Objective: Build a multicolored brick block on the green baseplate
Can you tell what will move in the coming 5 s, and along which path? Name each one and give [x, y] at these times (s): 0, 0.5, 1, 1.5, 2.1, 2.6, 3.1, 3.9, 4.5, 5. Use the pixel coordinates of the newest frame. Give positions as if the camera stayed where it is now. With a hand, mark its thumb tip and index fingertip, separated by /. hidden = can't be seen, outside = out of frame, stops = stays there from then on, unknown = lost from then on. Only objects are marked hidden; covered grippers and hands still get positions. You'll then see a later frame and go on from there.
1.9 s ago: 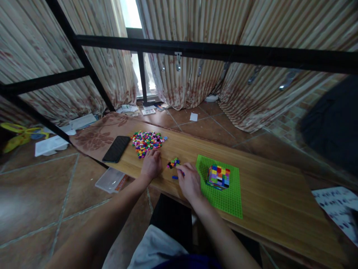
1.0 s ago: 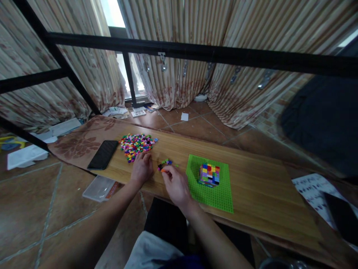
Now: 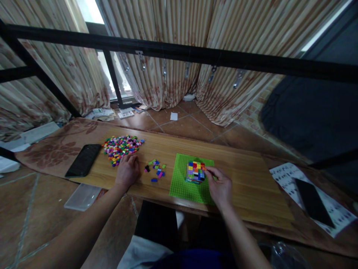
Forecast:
black brick: [148, 170] [148, 170] [148, 170] [148, 170] [148, 170] [148, 170] [148, 169] [184, 182] [195, 170] [195, 168]
right hand: [206, 171]/[204, 169] [205, 170]/[202, 168] [203, 166]/[204, 164] [202, 166]/[203, 163] [203, 173]/[201, 171] [158, 177]/[154, 177] [148, 171]/[150, 170] [185, 184]/[186, 182] [196, 170]/[192, 170] [204, 167]/[200, 166]

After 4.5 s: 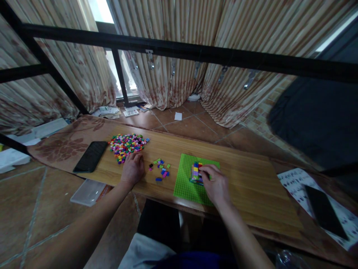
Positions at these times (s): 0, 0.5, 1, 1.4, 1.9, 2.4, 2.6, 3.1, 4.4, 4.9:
right hand: [202, 171]/[197, 171] [210, 169]/[206, 168] [203, 172]/[201, 171] [202, 172]/[200, 170] [202, 171]/[200, 171] [202, 171]/[199, 171] [203, 170]/[200, 171] [200, 168]/[203, 164] [210, 163]/[208, 161] [151, 167]/[147, 168]

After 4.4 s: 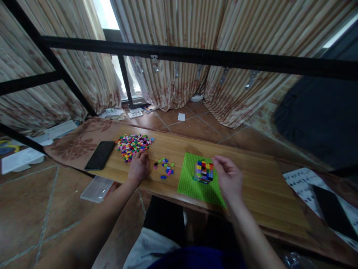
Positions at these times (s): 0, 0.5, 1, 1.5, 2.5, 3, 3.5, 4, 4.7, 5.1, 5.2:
black brick: [156, 164] [155, 166] [154, 163] [207, 172] stops
right hand: [212, 161]/[211, 159] [156, 165]/[152, 167] [155, 165]/[151, 166] [209, 174]/[204, 172] [214, 167]/[215, 162] [206, 167]/[210, 161] [205, 167]/[210, 161] [212, 165]/[214, 161] [186, 184]/[181, 180] [174, 183]/[169, 181] [175, 181]/[170, 178]

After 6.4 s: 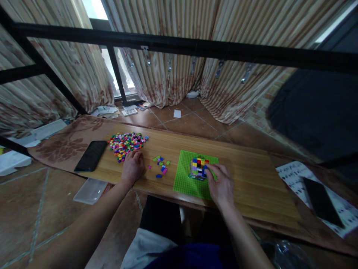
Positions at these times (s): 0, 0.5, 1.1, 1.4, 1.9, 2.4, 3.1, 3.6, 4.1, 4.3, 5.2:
blue brick: [163, 168] [163, 168] [163, 168] [163, 168] [163, 168] [163, 168] [163, 171] [166, 175] [208, 174] [206, 168] [204, 168]
right hand: [208, 170]/[205, 165] [204, 169]/[203, 164] [203, 174]/[202, 167] [204, 174]/[202, 167] [206, 172]/[203, 166] [175, 189]/[170, 184] [163, 171]/[161, 170] [167, 177]/[163, 176] [207, 174]/[206, 172] [208, 167]/[206, 166] [207, 166]/[204, 166]

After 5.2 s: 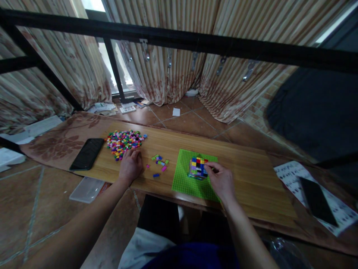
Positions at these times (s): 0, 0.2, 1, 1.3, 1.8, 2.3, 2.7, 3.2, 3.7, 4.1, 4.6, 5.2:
light blue brick: hidden hidden [163, 163] [163, 163] [163, 163] [163, 163] [163, 163] [163, 163] [163, 163] [166, 168] [172, 174] [179, 183]
right hand: [206, 165]/[203, 166] [206, 165]/[203, 166] [213, 165]/[209, 164] [216, 171]/[212, 169] [197, 176]/[196, 170] [202, 163]/[206, 158] [200, 161]/[203, 156] [204, 159]/[206, 156] [177, 170]/[171, 167] [163, 165]/[161, 165] [164, 166]/[161, 168] [181, 186]/[177, 181]

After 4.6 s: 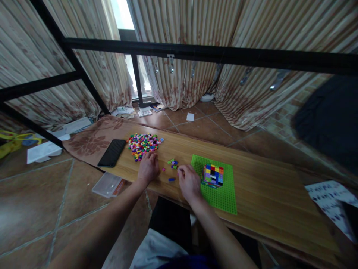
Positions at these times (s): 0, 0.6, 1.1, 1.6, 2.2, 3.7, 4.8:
light blue brick: [187, 179] [195, 189] [219, 183] [224, 177] [221, 175] stops
right hand: [180, 171]/[177, 172] [197, 193]/[192, 187] [220, 187]/[218, 181] [226, 179]/[224, 177] [221, 177]/[219, 175] [201, 191]/[196, 189] [173, 162]/[171, 163]

